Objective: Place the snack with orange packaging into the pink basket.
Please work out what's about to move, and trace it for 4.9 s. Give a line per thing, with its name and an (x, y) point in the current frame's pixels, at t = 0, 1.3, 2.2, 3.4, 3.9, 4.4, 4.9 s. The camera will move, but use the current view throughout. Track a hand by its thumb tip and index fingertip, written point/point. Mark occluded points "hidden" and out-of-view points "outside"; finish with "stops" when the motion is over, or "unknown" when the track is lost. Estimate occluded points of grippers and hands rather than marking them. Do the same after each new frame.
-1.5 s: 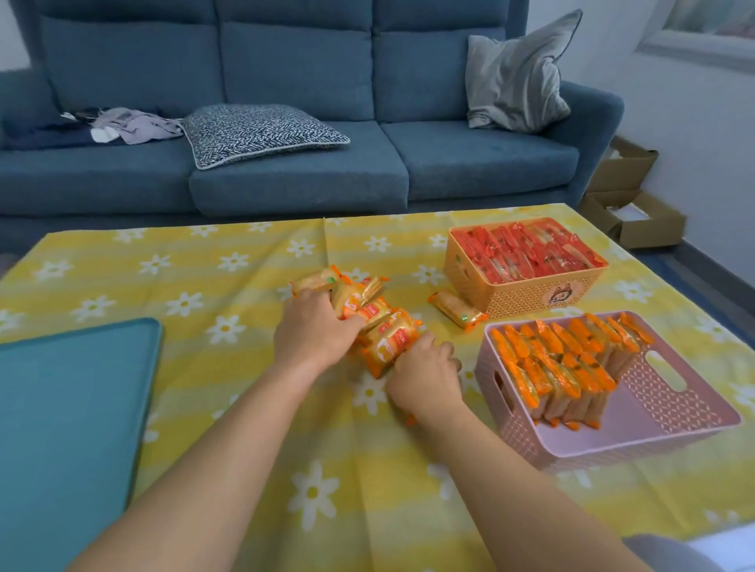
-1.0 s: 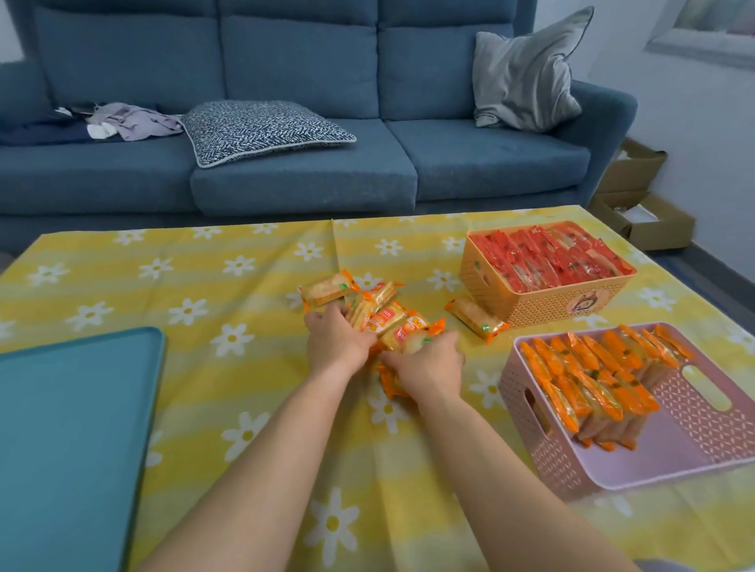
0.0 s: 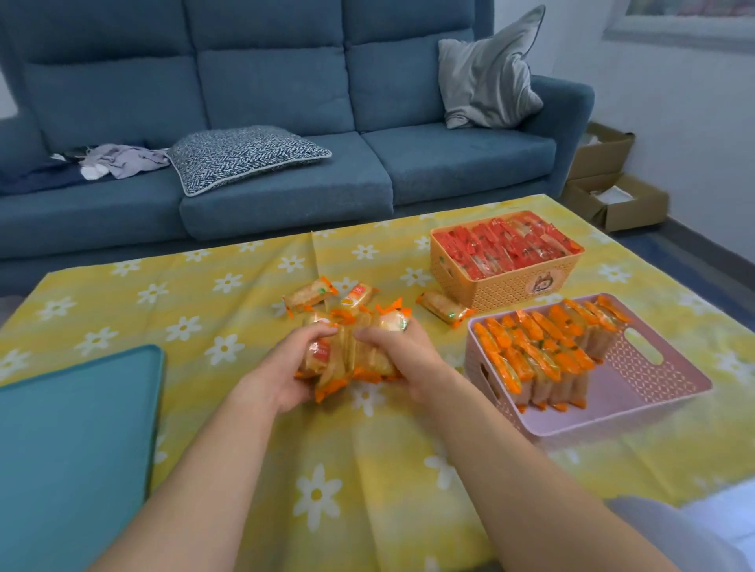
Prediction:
bunch of orange snack packets: (350, 350) (607, 371) (576, 384) (579, 390) (583, 394) (600, 391) (608, 382)
left hand: (341, 333)/(351, 338) (587, 362)/(580, 341) (541, 401)/(541, 391) (564, 389)/(546, 394) (549, 391)/(543, 394) (582, 385)/(593, 369) (589, 383)/(578, 389)
right hand: (350, 335)/(370, 323) (627, 346)/(628, 319) (598, 351)/(585, 354) (599, 378)/(605, 363) (607, 357)/(624, 364) (578, 377)/(593, 399) (655, 384)/(647, 380)

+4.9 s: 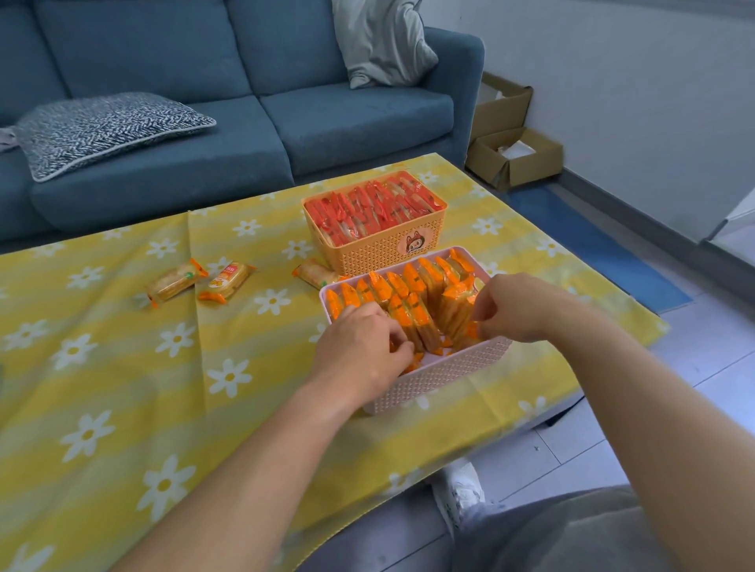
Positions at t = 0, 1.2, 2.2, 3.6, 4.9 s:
left hand: (412, 334)/(408, 341) (405, 334)/(425, 342) (422, 327)/(424, 302) (427, 328)/(440, 332) (422, 334)/(452, 332)
right hand: (478, 326)/(475, 323) (502, 312)/(486, 281) (473, 320)/(444, 336) (493, 312)/(468, 290) (461, 307)/(438, 306)

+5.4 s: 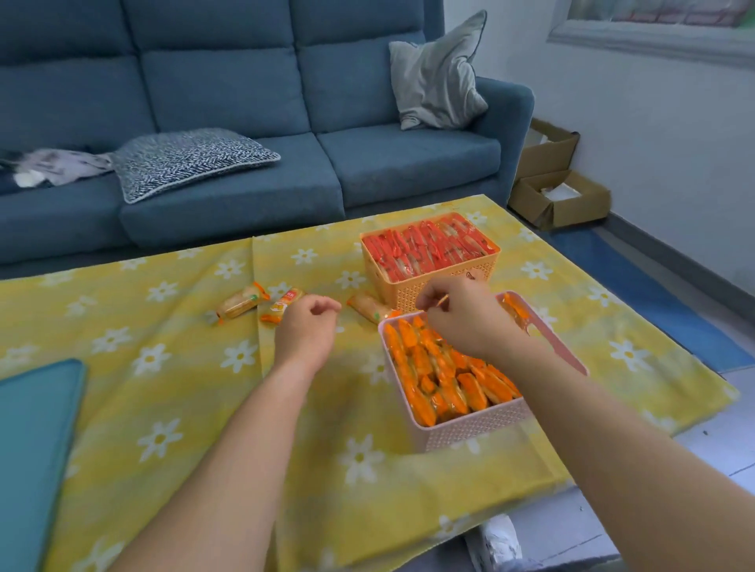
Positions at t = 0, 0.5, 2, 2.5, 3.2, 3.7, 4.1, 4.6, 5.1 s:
orange snack packet: (369, 308) (367, 299) (489, 317) (470, 303) (518, 345) (520, 350) (520, 350) (520, 350) hidden
orange snack packet: (241, 303) (241, 303) (459, 345) (490, 361) (488, 341) (535, 305) (569, 304) (535, 325) hidden
orange snack packet: (281, 307) (292, 296) (420, 325) (451, 339) (458, 328) (463, 321) (450, 337) (471, 315) (505, 322)
left hand: (330, 310)/(344, 307) (305, 311)/(288, 287) (449, 346)/(401, 287) (467, 298)/(438, 260) (452, 347)/(473, 317) (461, 315)/(465, 264) (427, 349)/(445, 317) (475, 331)/(459, 305) (512, 336)/(510, 276)
right hand: (438, 308)/(417, 308) (342, 310)/(347, 299) (498, 283)/(491, 311) (474, 298)/(472, 264) (526, 360)/(532, 358) (519, 313)/(518, 292) (544, 308)/(566, 274) (531, 314)/(539, 311) (514, 323)/(497, 291)

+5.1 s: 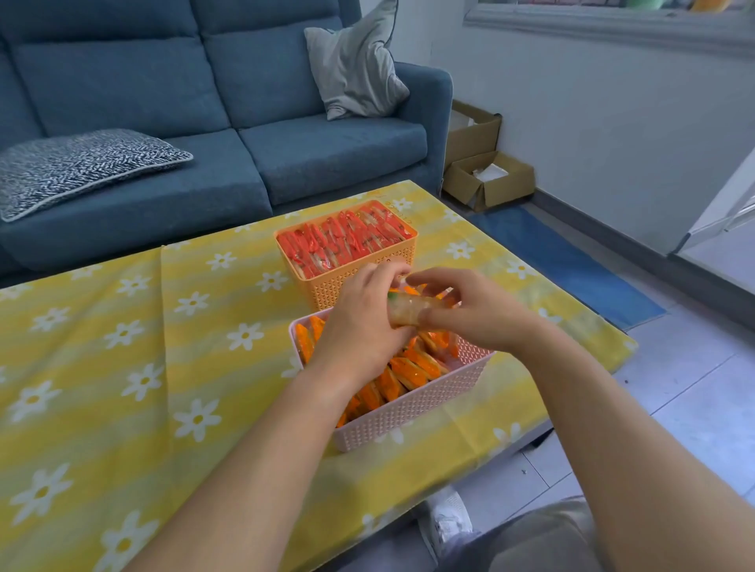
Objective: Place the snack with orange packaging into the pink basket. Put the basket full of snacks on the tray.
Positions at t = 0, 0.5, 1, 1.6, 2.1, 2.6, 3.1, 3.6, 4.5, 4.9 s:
pink perforated basket: (393, 370) (393, 370) (393, 370) (393, 370) (385, 368) (239, 373) outside outside outside outside
orange snack packet: (408, 309) (456, 302) (450, 329) (456, 341) hidden hidden hidden hidden hidden hidden
left hand: (418, 321)/(410, 261) (433, 349)/(439, 323) (432, 346)/(433, 323) (384, 324)/(377, 307) (339, 343)/(296, 337) (160, 334)/(126, 321) outside outside (16, 374)/(12, 355) (252, 289)/(237, 293)
right hand: (417, 308)/(401, 277) (466, 311)/(450, 291) (445, 320)/(459, 302) (472, 300)/(474, 307) (442, 314)/(447, 317) (332, 331)/(326, 337) outside outside (177, 342)/(188, 340) (375, 258)/(393, 240)

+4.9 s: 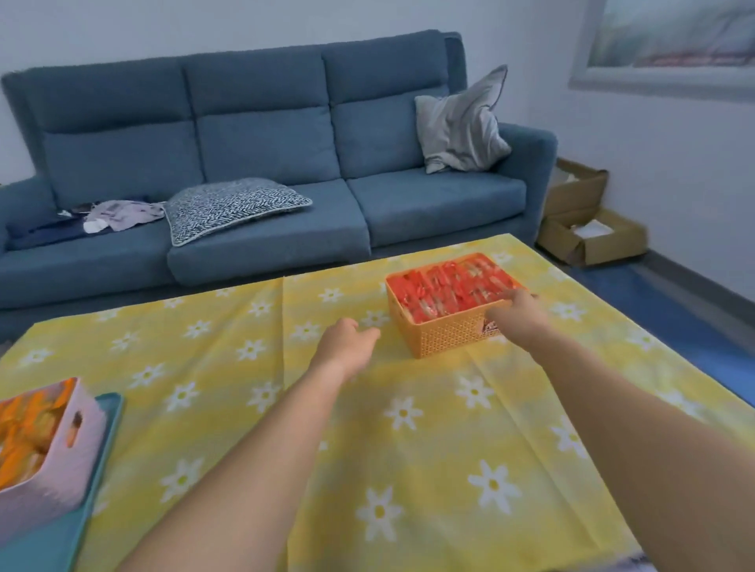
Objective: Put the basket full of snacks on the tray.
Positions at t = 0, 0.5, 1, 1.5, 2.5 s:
orange basket of red snack packets: (454, 304) (451, 309) (370, 345) (80, 504) outside
left hand: (373, 327)/(355, 328) (405, 310)/(410, 322) (279, 342)/(287, 361) outside outside
right hand: (488, 311)/(505, 296) (489, 284)/(510, 276) (424, 305)/(429, 321) (139, 433)/(153, 472) outside

